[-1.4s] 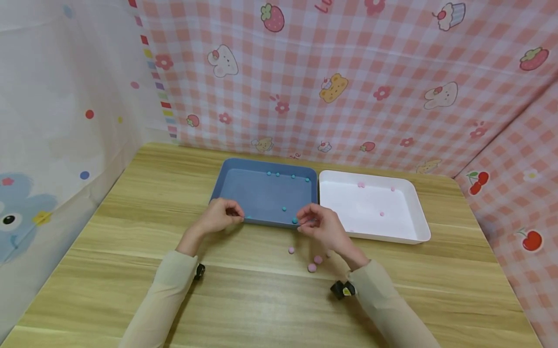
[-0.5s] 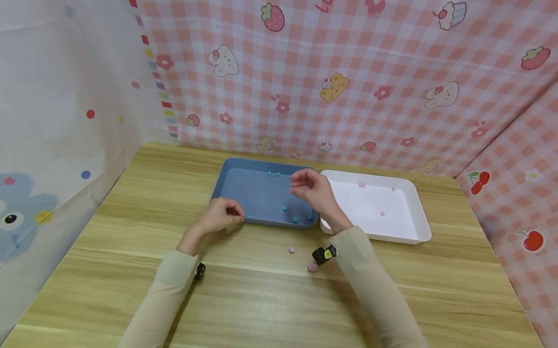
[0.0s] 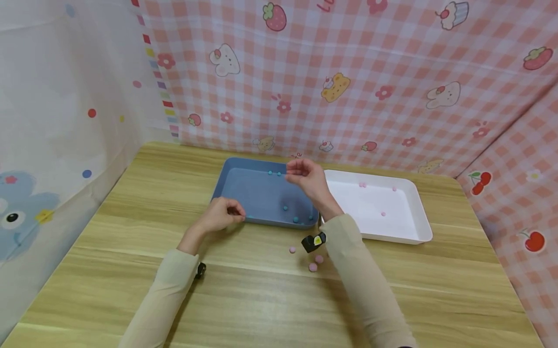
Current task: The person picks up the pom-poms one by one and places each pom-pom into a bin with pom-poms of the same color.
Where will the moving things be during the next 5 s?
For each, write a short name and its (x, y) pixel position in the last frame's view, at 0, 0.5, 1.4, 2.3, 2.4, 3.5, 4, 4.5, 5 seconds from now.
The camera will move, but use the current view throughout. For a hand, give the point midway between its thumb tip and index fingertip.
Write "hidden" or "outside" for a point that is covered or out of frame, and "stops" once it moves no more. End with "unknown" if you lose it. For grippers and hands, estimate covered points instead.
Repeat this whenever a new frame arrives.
small teal pom-pom: (286, 177) (310, 203) stops
right hand: (285, 172) (284, 170) (299, 191) (317, 230) (317, 232) (314, 253) (314, 256) (314, 255) (334, 239)

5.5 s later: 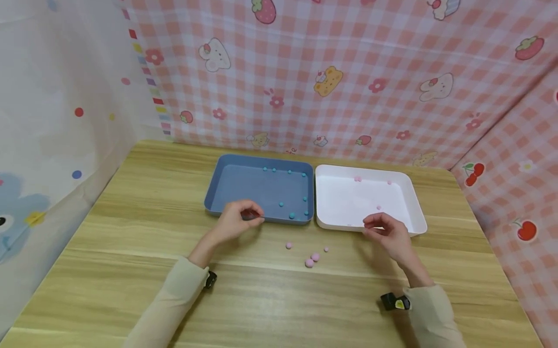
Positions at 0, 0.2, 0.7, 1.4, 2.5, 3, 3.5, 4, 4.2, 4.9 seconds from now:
medium pink pom-pom: (289, 246) (289, 246) (289, 246) hidden (291, 245) (303, 235) (328, 210) (348, 196) (352, 190) (383, 224)
left hand: (263, 216) (270, 220) (285, 237) (294, 241) (290, 241) (302, 233) (328, 209) (347, 194) (350, 188) (352, 180)
right hand: (358, 224) (369, 222) (383, 219) (381, 224) stops

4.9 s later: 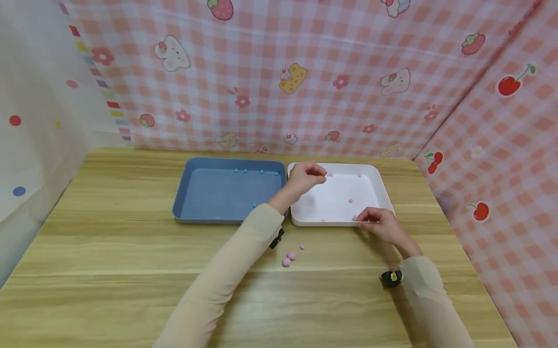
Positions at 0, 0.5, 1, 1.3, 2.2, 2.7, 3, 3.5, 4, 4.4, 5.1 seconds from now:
large pink pom-pom: (291, 255) (291, 255) (291, 255) (291, 255) hidden hidden (296, 251) (307, 229) (315, 203) (321, 187) (330, 174)
left hand: (322, 176) (310, 196) (304, 228) (300, 234) (295, 249) (293, 250) (296, 248) (307, 228) (314, 200) (319, 184) (327, 172)

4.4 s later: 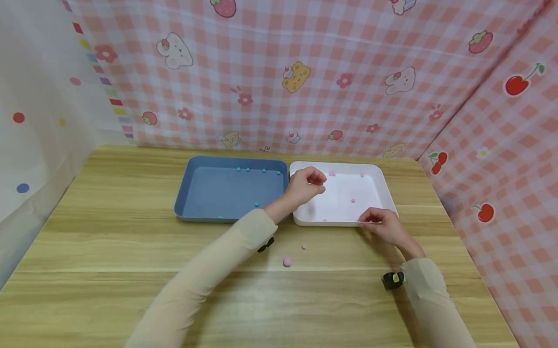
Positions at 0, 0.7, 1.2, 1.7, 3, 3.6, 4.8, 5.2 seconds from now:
large pink pom-pom: (323, 187) (332, 173) (334, 169) (335, 165) (333, 215) stops
left hand: (322, 184) (329, 171) (332, 168) (332, 163) (326, 178) (319, 187) (300, 236) (295, 249)

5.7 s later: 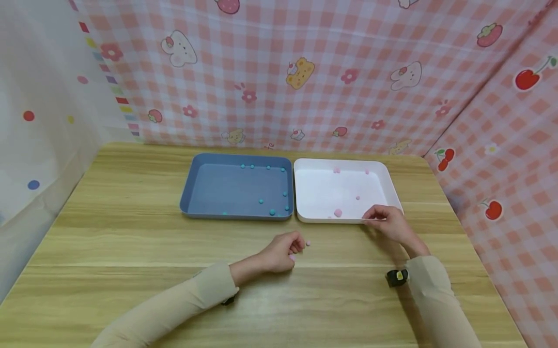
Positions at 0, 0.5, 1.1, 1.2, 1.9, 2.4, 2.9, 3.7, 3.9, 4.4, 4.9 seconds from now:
large pink pom-pom: (292, 257) (292, 256) (298, 243) (300, 237) (311, 204) (317, 191) (320, 181) (322, 173) (324, 172) (328, 169) (321, 208)
left hand: (293, 250) (293, 249) (299, 238) (301, 232) (311, 200) (316, 188) (318, 178) (320, 171) (321, 169) stops

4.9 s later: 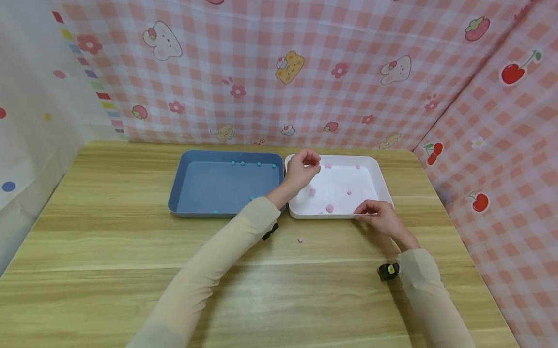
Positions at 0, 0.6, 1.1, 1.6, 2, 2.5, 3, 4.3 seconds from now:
left hand: (316, 164) (315, 165) (315, 167) (312, 173) (312, 183) (314, 202) (312, 219) (301, 237)

